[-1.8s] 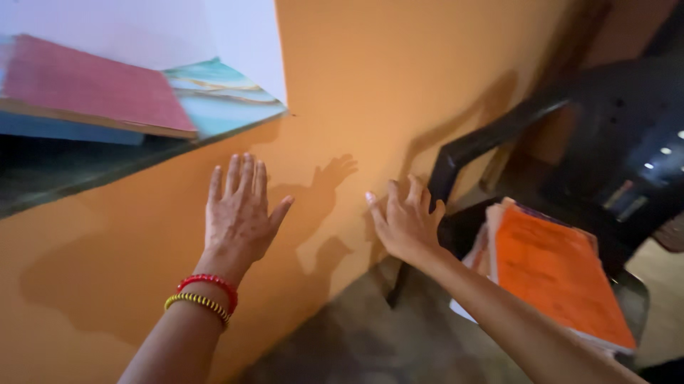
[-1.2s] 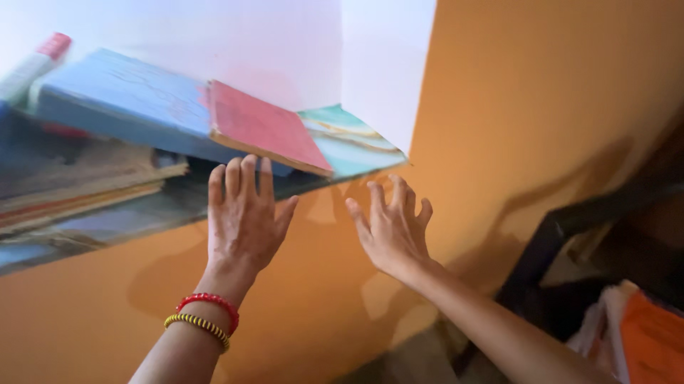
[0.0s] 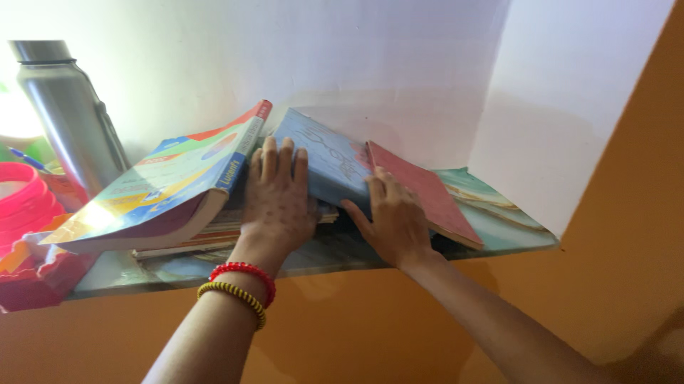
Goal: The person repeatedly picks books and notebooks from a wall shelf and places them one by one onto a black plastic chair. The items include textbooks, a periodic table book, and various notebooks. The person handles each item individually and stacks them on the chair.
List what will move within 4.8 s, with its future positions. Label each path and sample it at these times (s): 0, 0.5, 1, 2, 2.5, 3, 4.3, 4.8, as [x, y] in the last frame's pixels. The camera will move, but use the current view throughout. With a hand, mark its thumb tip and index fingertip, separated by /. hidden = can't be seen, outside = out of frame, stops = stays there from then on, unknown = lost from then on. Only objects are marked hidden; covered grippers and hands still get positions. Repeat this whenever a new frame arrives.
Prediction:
red hardcover book: [424, 193] [426, 193] [432, 202] [457, 232] [519, 219] [637, 246] outside outside
left hand: [313, 202]/[297, 146] [312, 205]/[299, 148] [317, 217]/[294, 145] [398, 204]/[402, 214] [438, 190]/[440, 190] [509, 222]/[503, 210] outside outside
right hand: [345, 203]/[371, 177] [359, 227]/[378, 166] [390, 219]/[395, 189] [432, 283]/[417, 243] [526, 235]/[518, 219] [634, 259]/[632, 258] outside outside

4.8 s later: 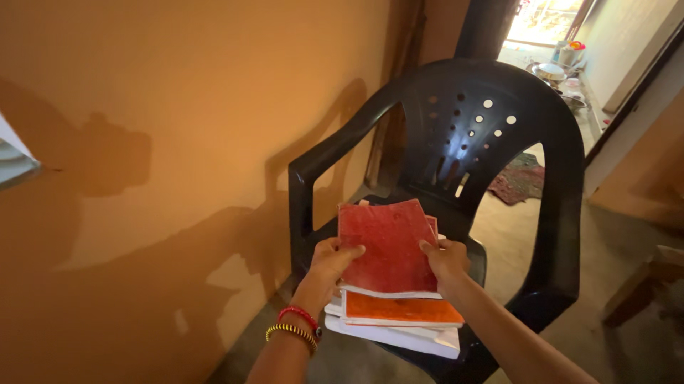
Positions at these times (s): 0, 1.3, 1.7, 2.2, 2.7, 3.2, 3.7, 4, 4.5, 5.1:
red hardcover book: [388, 247] [344, 286] stops
left hand: [361, 247]/[353, 244] [153, 280]/[100, 242] outside outside unknown
right hand: [423, 244]/[428, 246] [281, 223]/[306, 203] [172, 221]/[207, 186] outside/[25, 197] outside outside outside outside outside outside

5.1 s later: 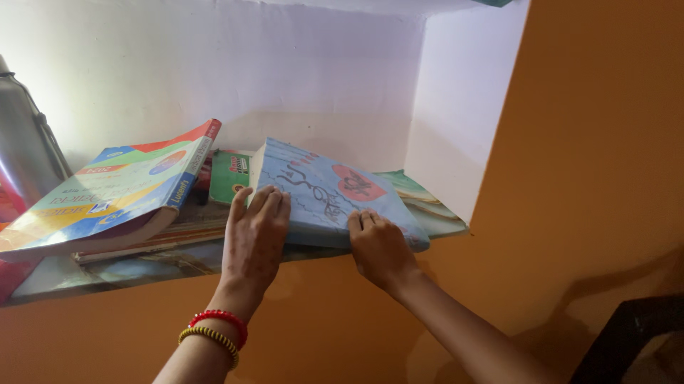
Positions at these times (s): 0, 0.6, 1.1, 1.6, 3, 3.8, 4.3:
blue book with hand-drawn hearts: [331, 195] [360, 213] [390, 212] [423, 194] outside outside outside
left hand: [272, 222]/[283, 191] [304, 242]/[325, 222] [357, 220]/[305, 203] [375, 229]/[372, 207] [654, 336]/[632, 339] outside outside
right hand: [366, 242]/[359, 218] [385, 246]/[382, 223] [425, 235]/[429, 211] [486, 210]/[517, 177] outside outside outside

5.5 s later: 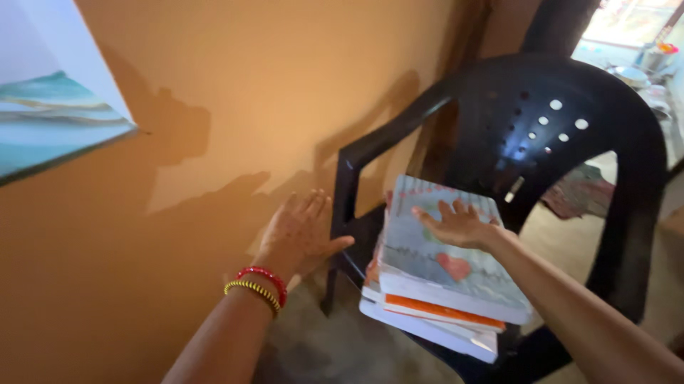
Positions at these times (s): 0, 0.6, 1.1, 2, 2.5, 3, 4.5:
left hand: [353, 240]/[325, 194] [207, 202]/[165, 159] [38, 201]/outside outside outside outside outside
right hand: [415, 219]/[441, 202] [313, 187]/[342, 158] [172, 176]/[217, 132] outside outside outside outside

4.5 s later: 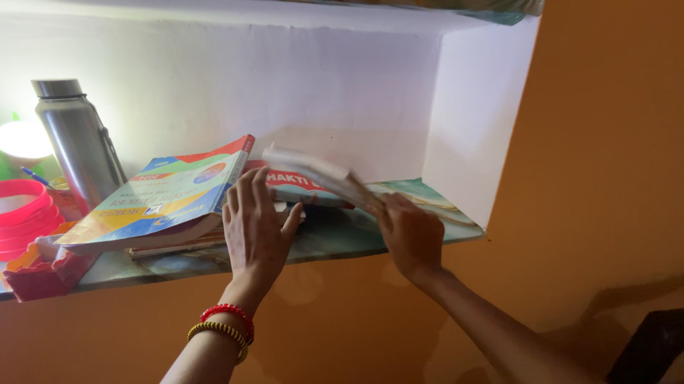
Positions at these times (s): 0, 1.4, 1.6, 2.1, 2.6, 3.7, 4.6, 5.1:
green notebook with handwritten back: [326, 177] [526, 221] [583, 239] outside outside outside stops
left hand: [299, 208]/[265, 171] [457, 222]/[456, 221] [506, 235]/[502, 234] [627, 281]/[614, 285] outside outside/[644, 318] [413, 256]/[384, 214] [339, 240]/[310, 203]
right hand: [370, 206]/[385, 204] [561, 251]/[573, 226] [624, 271]/[639, 245] outside outside outside [531, 266]/[557, 251] [423, 233]/[445, 218]

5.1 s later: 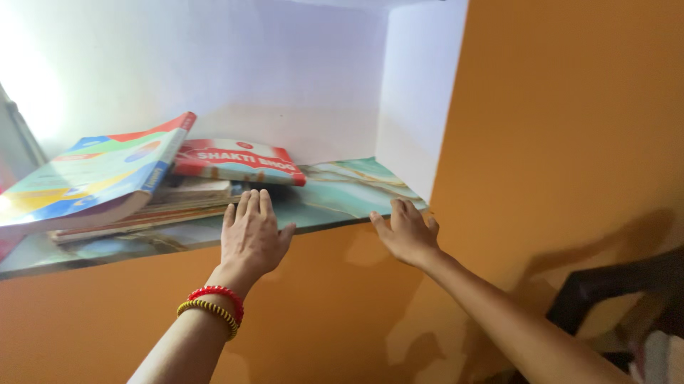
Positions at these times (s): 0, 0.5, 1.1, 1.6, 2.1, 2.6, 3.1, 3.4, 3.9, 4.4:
book with red and white Shakti Bhog cover: [237, 161] [237, 161] [234, 169] [232, 168] [242, 179] [259, 187] [282, 199] [279, 189] [298, 160] [368, 204]
left hand: [291, 226]/[260, 189] [247, 221]/[222, 175] [225, 199]/[212, 179] [226, 192]/[219, 172] [230, 207]/[222, 185] [228, 206]/[241, 194] [259, 210]/[266, 204] [271, 193]/[174, 161] [271, 179]/[287, 185] [338, 206]/[335, 198]
right hand: [374, 217]/[396, 202] [311, 222]/[332, 204] [269, 238]/[288, 172] [267, 230]/[291, 187] [296, 204]/[298, 200] [309, 222]/[313, 221] [300, 220]/[306, 205] [320, 218]/[329, 204] [348, 193]/[354, 180] [399, 217]/[404, 207]

